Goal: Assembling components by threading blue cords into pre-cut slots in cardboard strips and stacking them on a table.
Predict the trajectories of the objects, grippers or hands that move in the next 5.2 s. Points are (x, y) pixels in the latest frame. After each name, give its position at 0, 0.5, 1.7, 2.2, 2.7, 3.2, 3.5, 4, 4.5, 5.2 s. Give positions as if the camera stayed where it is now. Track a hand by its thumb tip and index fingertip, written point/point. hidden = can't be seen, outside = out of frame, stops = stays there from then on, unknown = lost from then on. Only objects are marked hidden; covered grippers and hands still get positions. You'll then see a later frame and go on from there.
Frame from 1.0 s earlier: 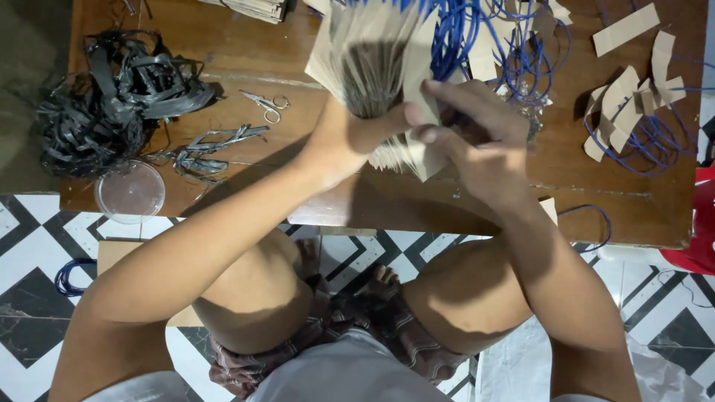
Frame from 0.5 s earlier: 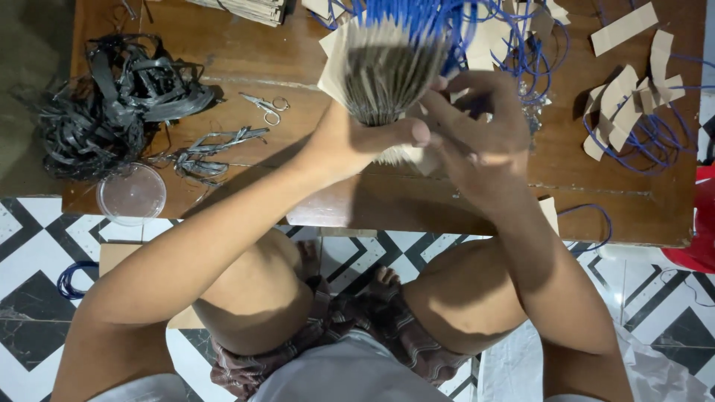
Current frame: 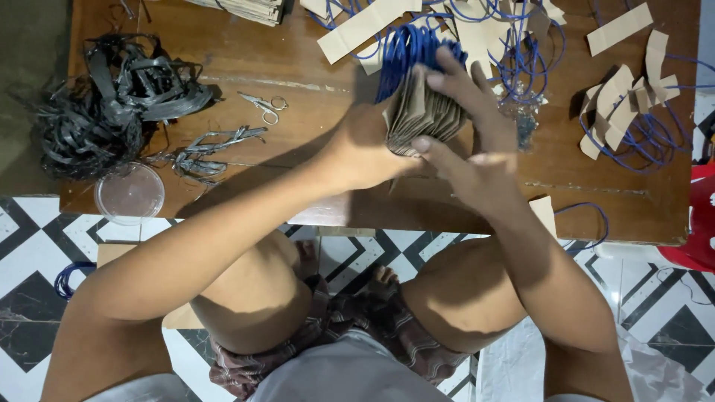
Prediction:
bundle of cardboard strips with blue cords: (419, 100) (359, 74) (328, 56) (331, 54) (382, 100) (393, 95) (378, 101) (403, 116) (421, 109) (432, 118)
cardboard strip with blue cord loop: hidden hidden (458, 48) (463, 42) (454, 102) (445, 94) (465, 105) (432, 135) hidden hidden
left hand: (429, 169)/(425, 110) (392, 85)/(394, 83) (359, 37)/(364, 46) (354, 32)/(367, 41) (405, 122)/(417, 81) (395, 126)/(405, 98) (414, 109)/(422, 104) (438, 158)/(439, 117) (425, 172)/(430, 129) (428, 170)/(434, 143)
right hand: (415, 148)/(433, 79) (470, 66)/(498, 15) (475, 88)/(477, 46) (508, 64)/(493, 53) (486, 75)/(500, 74) (504, 85)/(506, 61) (503, 84)/(544, 61) (463, 97)/(496, 77) (418, 128)/(433, 69) (407, 119)/(420, 85)

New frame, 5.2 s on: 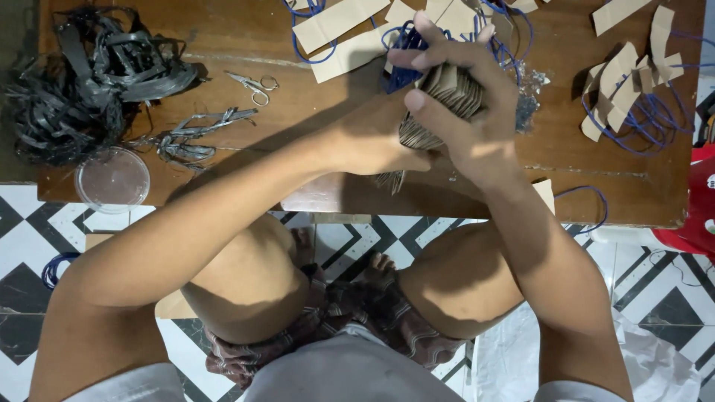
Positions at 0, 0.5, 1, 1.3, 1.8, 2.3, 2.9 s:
bundle of cardboard strips with blue cords: (436, 103) (357, 63) (332, 58) (332, 50) (328, 47) (362, 70) (341, 50)
cardboard strip with blue cord loop: (424, 87) (424, 87) (424, 87) (433, 50) (435, 50) (421, 60) (381, 47)
left hand: (430, 157)/(437, 129) (394, 59)/(388, 63) (362, 17)/(356, 49) (362, 12)/(358, 44) (360, 16)/(365, 11) (403, 76)/(403, 49) (373, 38)/(380, 26)
right hand: (411, 103)/(426, 67) (477, 66)/outside (460, 116)/(457, 84) (475, 68)/(464, 57) (528, 20)/(524, 10) (499, 32)/(491, 21) (369, 136)/(388, 99)

